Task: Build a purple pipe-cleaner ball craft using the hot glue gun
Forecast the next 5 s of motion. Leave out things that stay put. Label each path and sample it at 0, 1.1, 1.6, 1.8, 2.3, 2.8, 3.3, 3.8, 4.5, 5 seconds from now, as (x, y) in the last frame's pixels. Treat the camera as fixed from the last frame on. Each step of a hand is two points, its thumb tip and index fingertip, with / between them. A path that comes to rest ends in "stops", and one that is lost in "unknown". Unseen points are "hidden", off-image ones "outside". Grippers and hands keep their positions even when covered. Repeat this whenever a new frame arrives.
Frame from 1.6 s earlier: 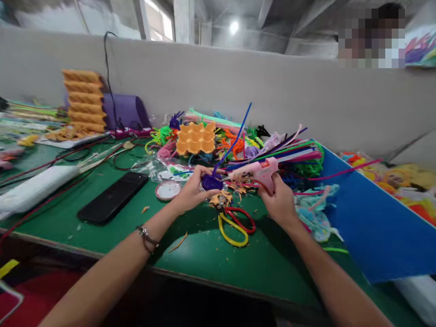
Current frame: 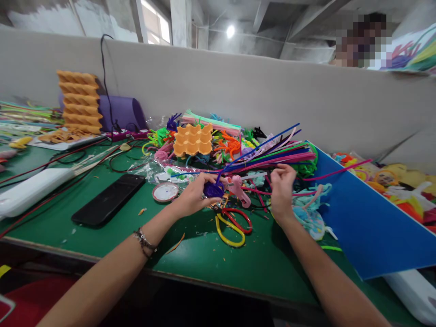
purple pipe-cleaner ball: (213, 190) (216, 190) (215, 188) (211, 184) (218, 188) (221, 186) (227, 188) (223, 191) (222, 193) (219, 191)
left hand: (221, 199)/(214, 187) (224, 200)/(215, 187) (222, 196)/(212, 184) (218, 189)/(208, 180) (215, 190)/(213, 161) (224, 195)/(227, 184) (223, 192)/(233, 186) (219, 185)/(231, 186) (220, 183)/(233, 186) (215, 178)/(229, 189)
right hand: (274, 173)/(276, 167) (236, 198)/(228, 196) (229, 198)/(224, 196) (221, 202)/(219, 190) (215, 209)/(216, 186) (228, 199)/(215, 188) (228, 201)/(218, 188) (235, 201)/(232, 190) (232, 200)/(234, 202) (230, 201)/(224, 202)

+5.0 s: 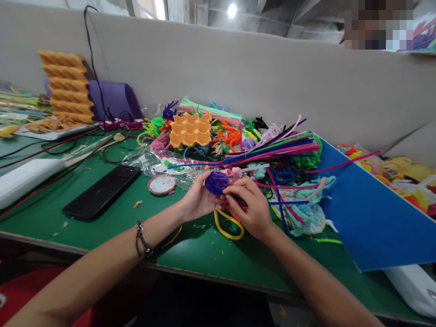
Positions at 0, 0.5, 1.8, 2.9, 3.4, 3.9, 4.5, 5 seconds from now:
purple pipe-cleaner ball: (217, 183) (222, 193) (209, 206) (214, 200) (214, 202) (215, 199) (211, 188) (204, 178)
left hand: (213, 169)/(229, 181) (214, 171)/(214, 158) (212, 209)/(214, 203) (215, 191)/(223, 191) (218, 194)/(224, 193) (219, 187)/(227, 192) (216, 175)/(225, 175) (205, 166)/(215, 171)
right hand: (229, 194)/(223, 195) (235, 191)/(229, 193) (241, 183)/(235, 181) (234, 201)/(229, 196) (235, 206)/(237, 213) (232, 202)/(236, 206) (288, 171)/(289, 141) (257, 178)/(260, 159)

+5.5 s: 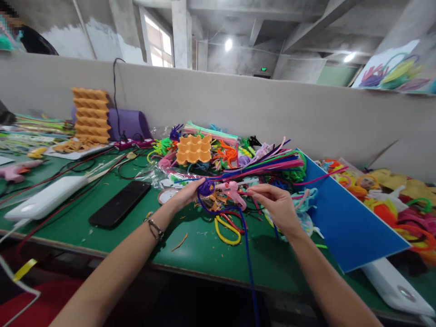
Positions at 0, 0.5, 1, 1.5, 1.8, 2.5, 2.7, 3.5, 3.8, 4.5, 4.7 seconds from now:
purple pipe-cleaner ball: (206, 187) (214, 178) (216, 168) (212, 170) (214, 179) (214, 183) (212, 182) (212, 192) (214, 198) (218, 209) (217, 210)
left hand: (205, 179)/(214, 182) (217, 168)/(220, 171) (219, 161)/(225, 162) (213, 160)/(217, 165) (216, 169)/(216, 174) (211, 173)/(219, 177) (211, 172)/(219, 178) (211, 183)/(224, 185) (212, 190)/(224, 189) (219, 207)/(229, 207) (222, 212)/(231, 211)
right hand: (250, 194)/(249, 191) (252, 190)/(253, 187) (257, 184)/(257, 178) (266, 174)/(259, 175) (217, 209)/(220, 196) (222, 205)/(221, 205) (221, 205)/(222, 198) (237, 195)/(235, 182) (235, 197)/(229, 185) (230, 205)/(225, 192) (229, 209)/(222, 190)

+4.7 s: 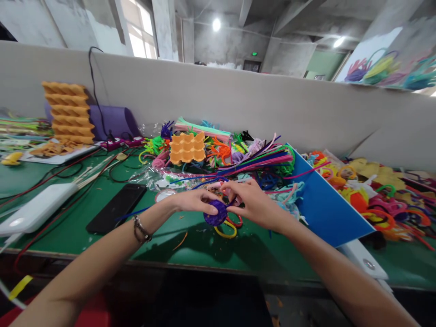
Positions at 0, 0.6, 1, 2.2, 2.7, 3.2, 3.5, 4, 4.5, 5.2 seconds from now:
purple pipe-cleaner ball: (215, 213) (218, 217) (222, 209) (225, 203) (224, 200) (221, 205) (219, 210) (219, 208) (222, 205) (222, 204)
left hand: (220, 215)/(227, 212) (218, 222)/(216, 220) (221, 216)/(222, 211) (226, 209)/(230, 199) (223, 196)/(228, 187) (221, 205)/(225, 197) (220, 216)/(225, 202) (220, 214)/(223, 201) (223, 211)/(229, 196) (222, 211)/(225, 188)
right hand: (226, 210)/(218, 193) (230, 221)/(218, 214) (229, 211)/(218, 202) (233, 202)/(234, 204) (233, 209)/(234, 204) (230, 210)/(229, 209) (226, 214)/(229, 216) (228, 213)/(227, 211) (227, 210)/(230, 212) (225, 208)/(231, 213)

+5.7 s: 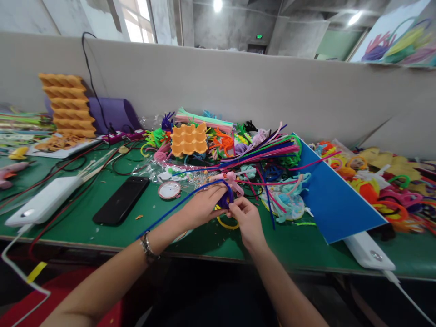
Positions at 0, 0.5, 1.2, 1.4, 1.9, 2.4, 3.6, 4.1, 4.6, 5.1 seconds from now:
purple pipe-cleaner ball: (224, 200) (224, 203) (218, 205) (216, 206) (211, 196) (211, 193) (217, 212) (211, 212) (213, 216) (212, 218)
left hand: (227, 211)/(231, 192) (225, 213)/(230, 195) (220, 221)/(228, 191) (219, 222)/(229, 192) (213, 210)/(220, 184) (217, 206)/(222, 178) (222, 230)/(227, 183) (210, 223)/(224, 198) (214, 223)/(225, 210) (208, 224)/(224, 208)
right hand: (228, 203)/(233, 209) (226, 205)/(234, 214) (242, 195)/(245, 205) (242, 196)/(244, 205) (257, 188)/(258, 196) (259, 187)/(256, 190) (224, 204)/(216, 199) (220, 202)/(223, 205) (222, 206)/(228, 205) (226, 211)/(224, 210)

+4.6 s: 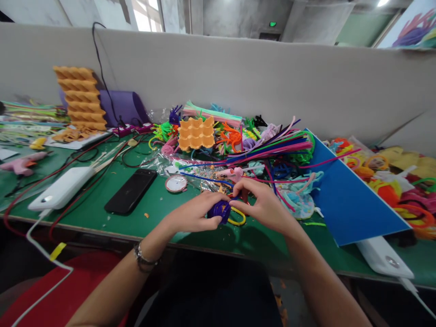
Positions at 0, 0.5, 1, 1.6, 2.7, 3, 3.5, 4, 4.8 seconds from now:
purple pipe-cleaner ball: (219, 212) (219, 214) (216, 212) (213, 217) (211, 208) (214, 190) (219, 187) (218, 183) (232, 186)
left hand: (220, 218)/(231, 206) (214, 219)/(230, 204) (217, 212)/(232, 194) (210, 212)/(235, 193) (208, 198)/(231, 189) (207, 176)/(225, 183) (208, 178)/(222, 179) (208, 178)/(220, 177) (236, 189)/(225, 179)
right hand: (229, 202)/(235, 201) (233, 207)/(231, 206) (232, 201)/(231, 204) (240, 211)/(230, 213) (240, 202)/(232, 202) (240, 195)/(235, 191) (236, 195)/(232, 188) (235, 196)/(229, 194) (228, 194)/(235, 174)

